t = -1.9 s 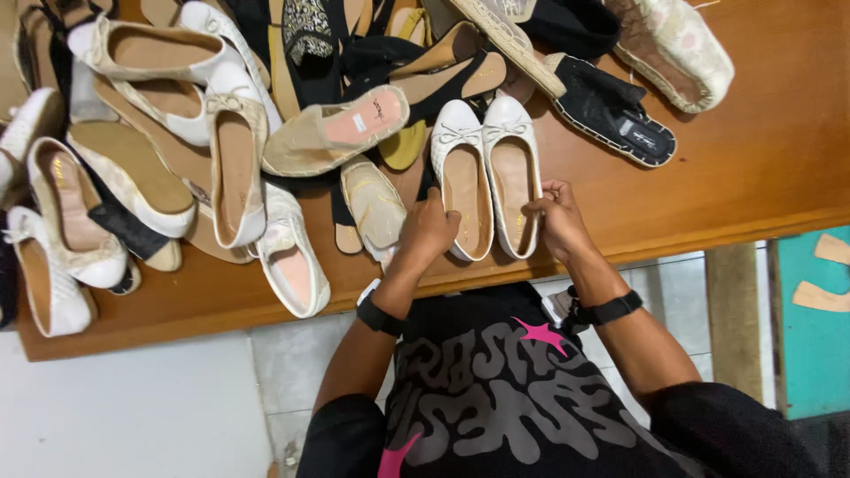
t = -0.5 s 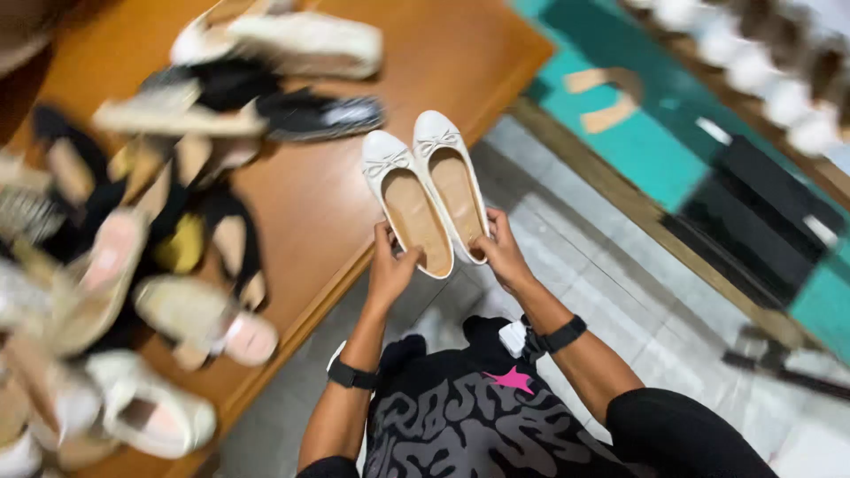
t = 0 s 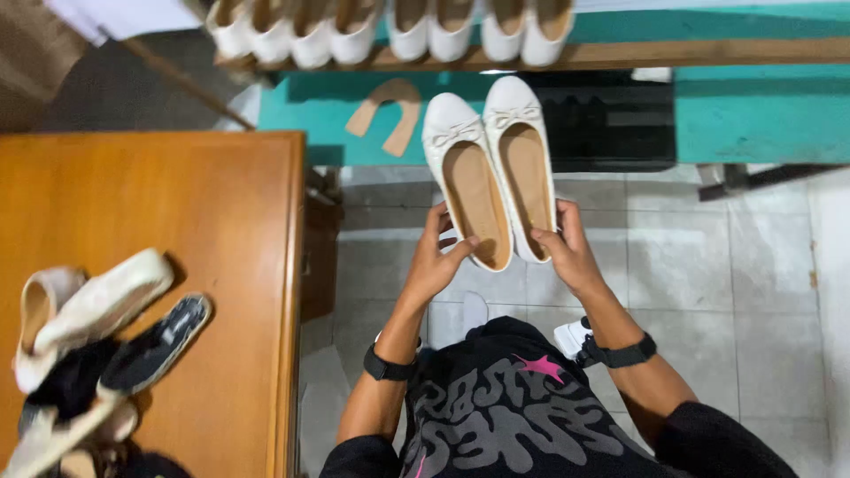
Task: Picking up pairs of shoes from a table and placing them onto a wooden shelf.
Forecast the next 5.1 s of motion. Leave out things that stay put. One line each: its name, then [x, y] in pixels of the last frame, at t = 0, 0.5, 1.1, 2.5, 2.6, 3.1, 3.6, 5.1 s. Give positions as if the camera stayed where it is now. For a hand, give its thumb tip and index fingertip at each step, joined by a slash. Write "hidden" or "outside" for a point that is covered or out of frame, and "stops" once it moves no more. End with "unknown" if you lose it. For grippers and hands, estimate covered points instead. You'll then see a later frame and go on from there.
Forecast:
white ballet flat with bow (left shoe): [466, 181] [617, 65] outside outside outside outside outside hidden
white ballet flat with bow (right shoe): [521, 167] [660, 97] outside outside outside outside outside hidden
left hand: [476, 240]/[454, 202] [596, 133]/[586, 90] outside outside outside outside outside outside
right hand: [537, 234]/[544, 208] [649, 150]/[663, 140] outside outside outside outside outside [73, 396]/[72, 398]

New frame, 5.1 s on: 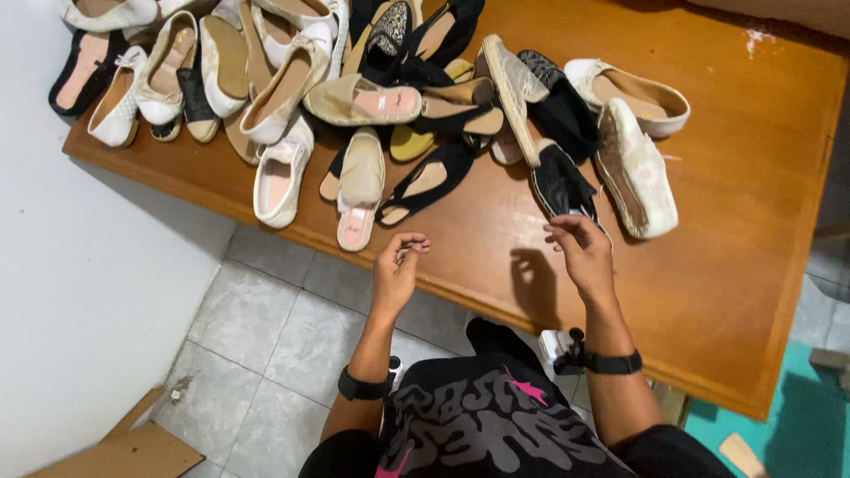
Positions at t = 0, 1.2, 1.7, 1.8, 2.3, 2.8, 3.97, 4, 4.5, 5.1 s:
beige mule with yellow embroidery (left shoe): [363, 102] [363, 102] [367, 95] [365, 94] [310, 107] [352, 129] [519, 438] [533, 470] outside outside
beige mule with yellow embroidery (right shoe): [360, 186] [360, 186] [360, 186] [360, 186] [374, 171] [409, 151] [551, 441] [559, 466] outside outside
mesh mule with white embroidery (left shoe): [510, 101] [534, 162] [483, 183] [483, 183] [483, 183] [483, 183] [483, 183] [483, 183] [483, 183] hidden
left hand: [417, 247]/[423, 240] [370, 142]/[353, 141] [371, 134]/[351, 140] [369, 134]/[351, 139] [334, 129]/[341, 125] [373, 152]/[385, 154] [481, 393]/[530, 327] [487, 411]/[538, 350] outside outside
right hand: [559, 230]/[556, 224] [532, 229]/[547, 215] [433, 202]/[446, 202] [400, 200]/[418, 190] [385, 186]/[404, 182] [434, 177]/[439, 168] [482, 436]/[530, 417] [487, 454]/[532, 437] outside outside

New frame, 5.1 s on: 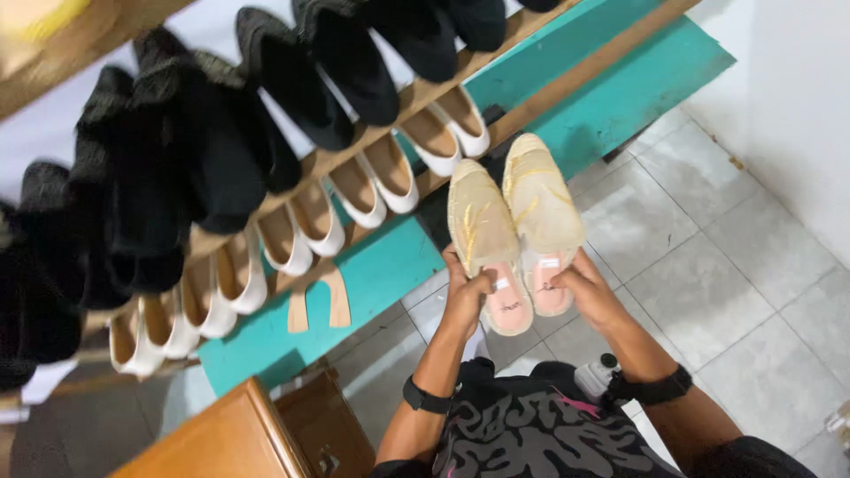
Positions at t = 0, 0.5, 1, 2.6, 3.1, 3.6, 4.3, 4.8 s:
beige mule with yellow embroidery (left shoe): [487, 246] [603, 107] outside outside outside outside hidden hidden
beige mule with yellow embroidery (right shoe): [543, 223] [663, 115] outside outside outside outside hidden hidden
left hand: [488, 284]/[469, 245] [584, 152]/[581, 104] outside outside outside outside outside [821, 47]/[815, 37]
right hand: [556, 282]/[552, 240] [661, 165]/[671, 127] outside outside unknown

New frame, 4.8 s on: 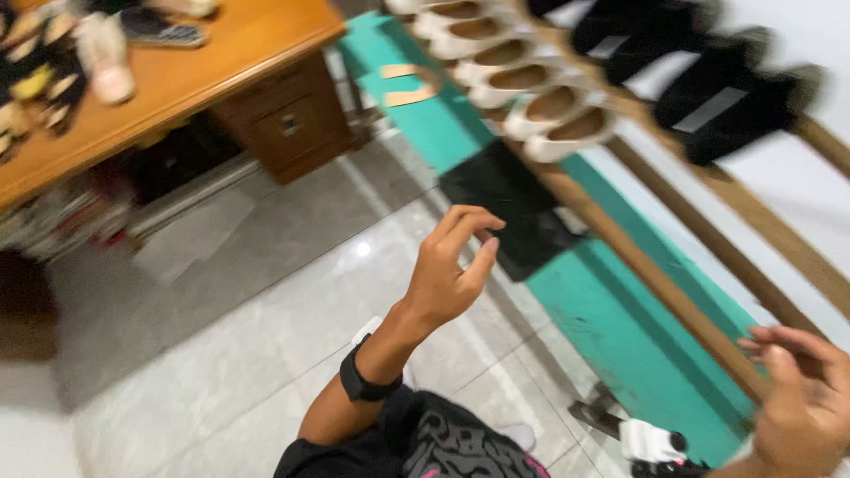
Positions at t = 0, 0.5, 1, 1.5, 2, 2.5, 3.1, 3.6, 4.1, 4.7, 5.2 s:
mesh mule with white embroidery (left shoe): [104, 56] [104, 56] [104, 56] [104, 56] [104, 56] [115, 22] [124, 16] outside outside [68, 31] [65, 36]
left hand: [492, 237]/[498, 219] [84, 247]/[83, 233] outside outside outside outside outside outside outside [45, 15]/[49, 14] [36, 27]/[44, 22]
right hand: [782, 352]/[779, 343] [320, 174]/[319, 163] [93, 101]/[88, 96] [2, 63]/[1, 60] outside [100, 46]/[106, 29] [104, 39]/[125, 23] [92, 14]/outside outside [127, 20]/[132, 6] [132, 12]/[144, 5]

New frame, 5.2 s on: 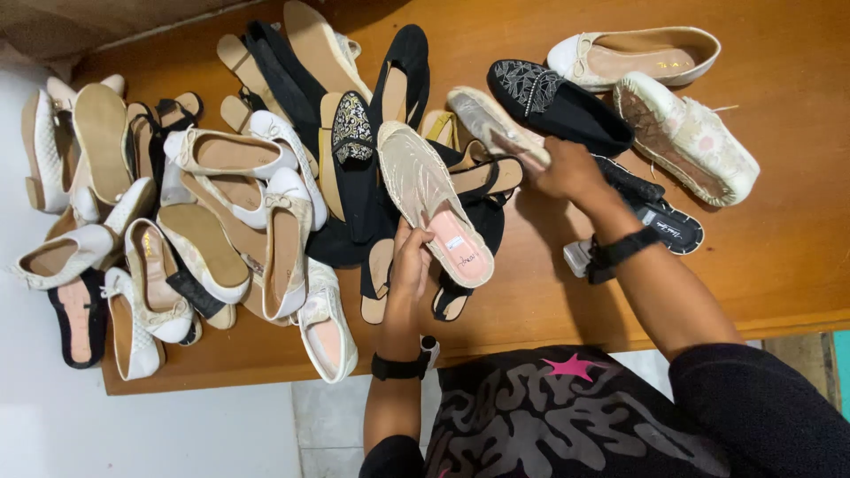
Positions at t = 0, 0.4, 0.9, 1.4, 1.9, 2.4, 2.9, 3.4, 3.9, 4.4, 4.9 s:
mesh mule with white embroidery (left shoe): [433, 203] [460, 213] [454, 215] [463, 217] [509, 262] [578, 387] outside outside outside hidden hidden
mesh mule with white embroidery (right shoe): [499, 130] [560, 155] [553, 181] [550, 207] [603, 283] [673, 474] outside outside outside hidden hidden
left hand: [427, 234]/[422, 198] [450, 245]/[445, 206] [453, 251]/[445, 212] [461, 260]/[454, 216] [495, 301]/[498, 247] [545, 409]/[560, 357] outside outside outside unknown
right hand: [535, 176]/[550, 156] [589, 203]/[574, 200] [547, 259]/[541, 225] [539, 286]/[535, 237] [560, 341]/[570, 290] outside/[614, 427] outside outside outside outside unknown

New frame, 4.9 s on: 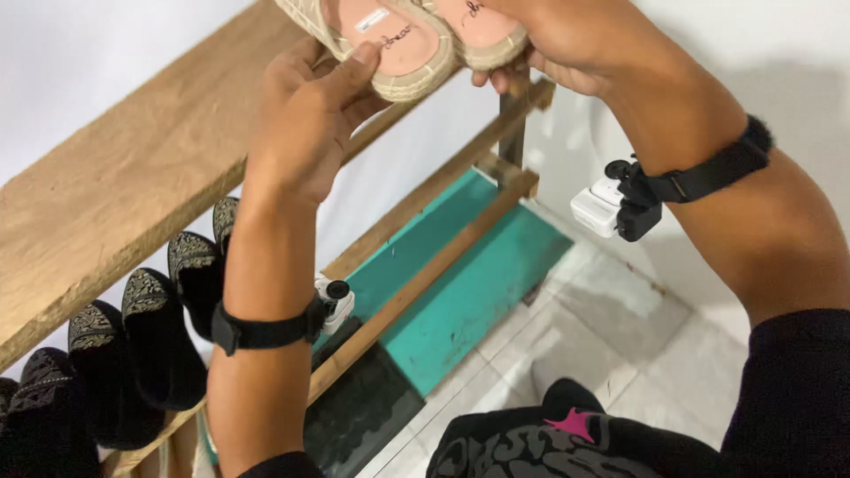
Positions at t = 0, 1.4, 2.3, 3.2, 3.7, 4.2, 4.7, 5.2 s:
mesh mule with white embroidery (left shoe): [372, 33] outside outside outside hidden hidden hidden hidden
mesh mule with white embroidery (right shoe): [485, 24] outside outside hidden hidden hidden hidden hidden
left hand: [374, 53]/[376, 19] [437, 4]/outside [423, 39]/outside [358, 113]/[288, 67] outside outside outside outside
right hand: outside/[467, 29] outside outside [413, 112]/[402, 96] [377, 361]/[373, 363] outside outside outside

